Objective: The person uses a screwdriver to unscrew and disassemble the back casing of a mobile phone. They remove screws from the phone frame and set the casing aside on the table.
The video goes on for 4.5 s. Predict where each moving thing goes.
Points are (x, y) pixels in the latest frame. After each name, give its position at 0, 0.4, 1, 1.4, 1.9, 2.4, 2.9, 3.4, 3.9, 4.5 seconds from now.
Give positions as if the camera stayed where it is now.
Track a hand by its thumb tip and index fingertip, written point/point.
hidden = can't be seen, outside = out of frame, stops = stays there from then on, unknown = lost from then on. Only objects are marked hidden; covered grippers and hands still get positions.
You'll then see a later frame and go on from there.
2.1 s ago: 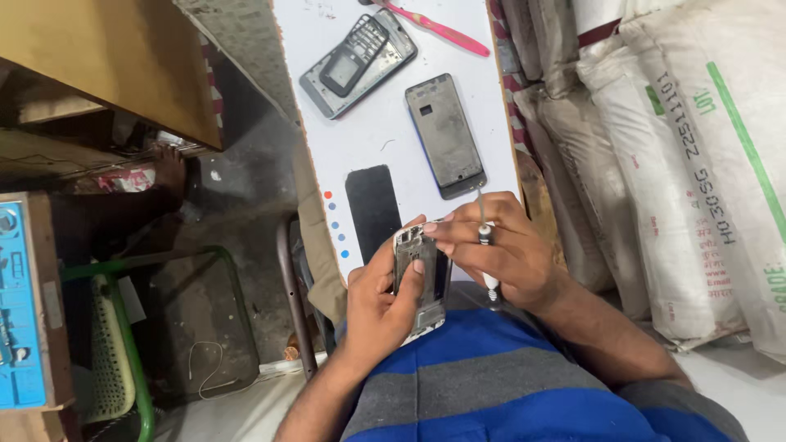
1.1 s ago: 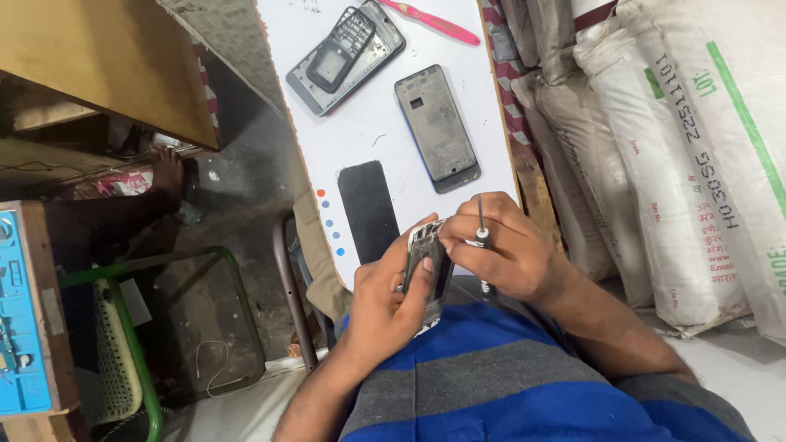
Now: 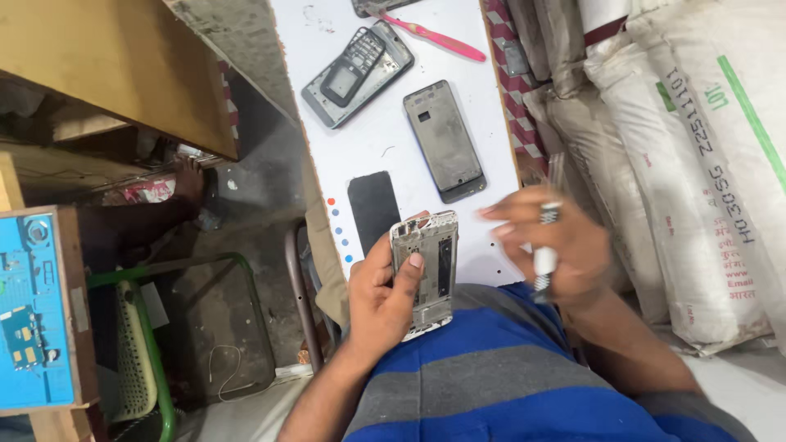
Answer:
white-edged metal phone frame: (426, 274) (434, 278) (434, 290) (417, 277) (412, 278) (421, 272) (426, 272) stops
white and black screwdriver: (547, 236) (497, 247) (475, 258) (600, 212) (585, 225) (484, 288) (486, 293) (491, 288) (488, 298) (492, 295)
left hand: (417, 256)/(424, 221) (430, 260)/(437, 223) (439, 267)/(447, 232) (407, 251)/(420, 222) (400, 255)/(416, 229) (414, 259)/(412, 238) (416, 258)/(410, 249) stops
right hand: (498, 231)/(505, 226) (455, 252)/(461, 248) (454, 269)/(456, 259) (564, 191)/(569, 187) (565, 227)/(543, 195) (455, 278)/(452, 259) (449, 271)/(449, 265) (454, 274)/(454, 259) (449, 279)/(452, 271) (453, 275)/(454, 267)

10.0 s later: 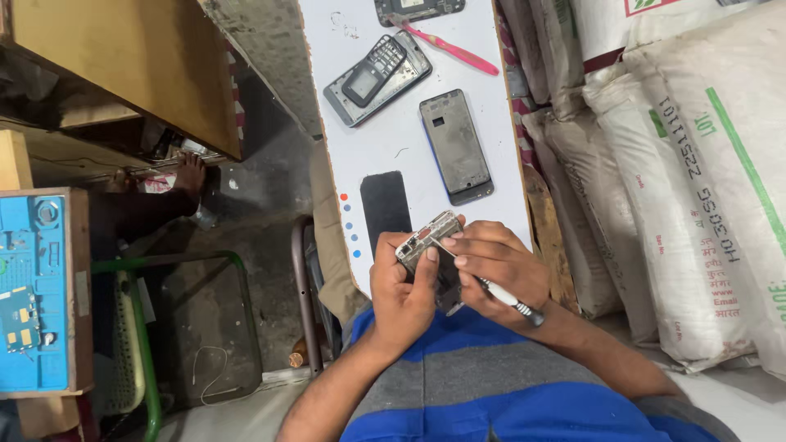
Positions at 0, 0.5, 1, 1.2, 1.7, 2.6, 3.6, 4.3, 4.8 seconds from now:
white-edged metal phone frame: (441, 262) (455, 247) (484, 219) (480, 224) (453, 246) (417, 237) (444, 233) (441, 240) (449, 253)
white and black screwdriver: (490, 286) (534, 248) (566, 162) (557, 163) (519, 230) (546, 232) (486, 274) (537, 271) (523, 262)
left hand: (430, 251)/(422, 245) (437, 230)/(427, 218) (444, 239)/(442, 206) (439, 241)/(446, 215) (406, 245)/(418, 234) (369, 244)/(381, 222) (414, 264)/(418, 237) (411, 264)/(419, 242) (419, 264)/(428, 251)
right hand: (460, 270)/(464, 259) (501, 247)/(497, 230) (503, 185)/(493, 169) (515, 199)/(493, 178) (487, 224)/(490, 204) (523, 233)/(523, 208) (459, 269)/(455, 263) (509, 254)/(505, 241) (503, 257)/(500, 228)

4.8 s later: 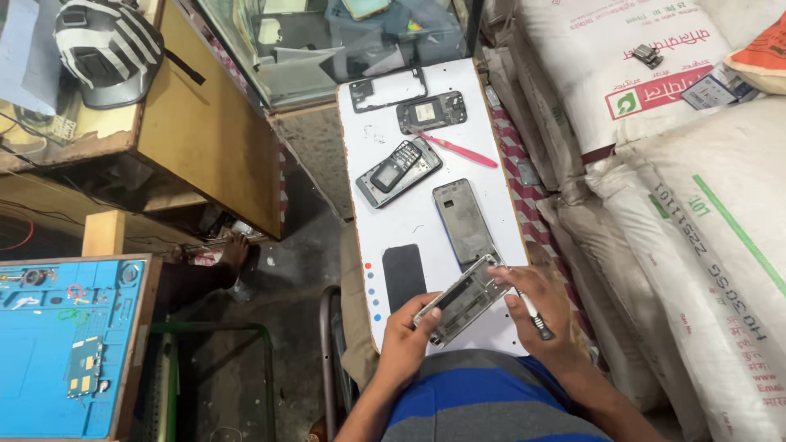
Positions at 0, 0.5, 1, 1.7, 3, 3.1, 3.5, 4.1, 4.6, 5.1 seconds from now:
white-edged metal phone frame: (463, 301) (463, 296) (462, 298) (464, 291) (462, 283) (465, 284) (468, 283) (464, 282) (430, 269) (441, 269)
white and black screwdriver: (526, 302) (494, 332) (498, 326) (494, 332) (500, 320) (497, 324) (492, 334) (488, 338) (541, 291) (491, 301)
left hand: (436, 310)/(444, 299) (440, 316)/(446, 287) (439, 316)/(447, 286) (441, 313)/(444, 282) (441, 302)/(443, 274) (443, 303)/(446, 275) (441, 295)/(447, 271) (438, 294)/(443, 269) (409, 275)/(409, 260) (408, 284)/(426, 255)
right hand: (508, 298)/(503, 272) (479, 325)/(473, 311) (478, 322)/(471, 313) (480, 322)/(473, 306) (479, 318)/(471, 311) (477, 321)/(468, 314) (483, 318)/(472, 306) (482, 325)/(474, 311) (523, 285)/(516, 272) (478, 303)/(473, 285)

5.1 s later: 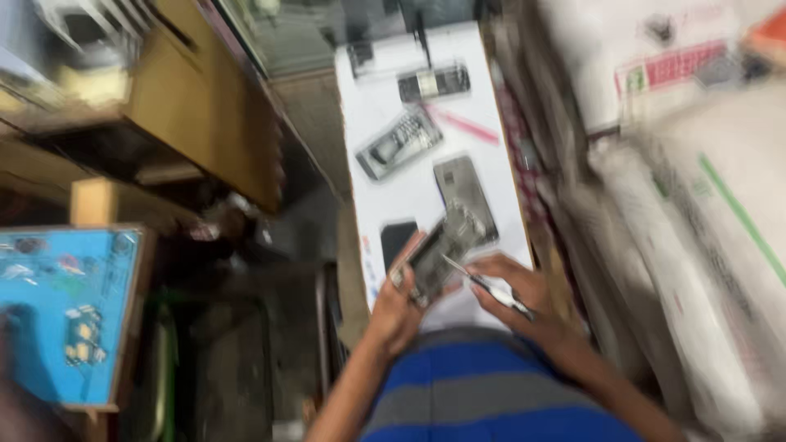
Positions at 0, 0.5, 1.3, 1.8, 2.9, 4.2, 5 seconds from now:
white-edged metal phone frame: (440, 255) (451, 267) (450, 284) (449, 288) (452, 289) stops
white and black screwdriver: (490, 289) (480, 305) (518, 301) (527, 300) (530, 299) (537, 301) (528, 304)
left hand: (405, 269)/(425, 241) (415, 277)/(439, 258) (417, 283)/(433, 268) (426, 289)/(436, 274) (432, 293)/(442, 274) stops
right hand: (476, 290)/(471, 272) (458, 300)/(459, 292) (498, 291)/(499, 284) (504, 286)/(504, 279) stops

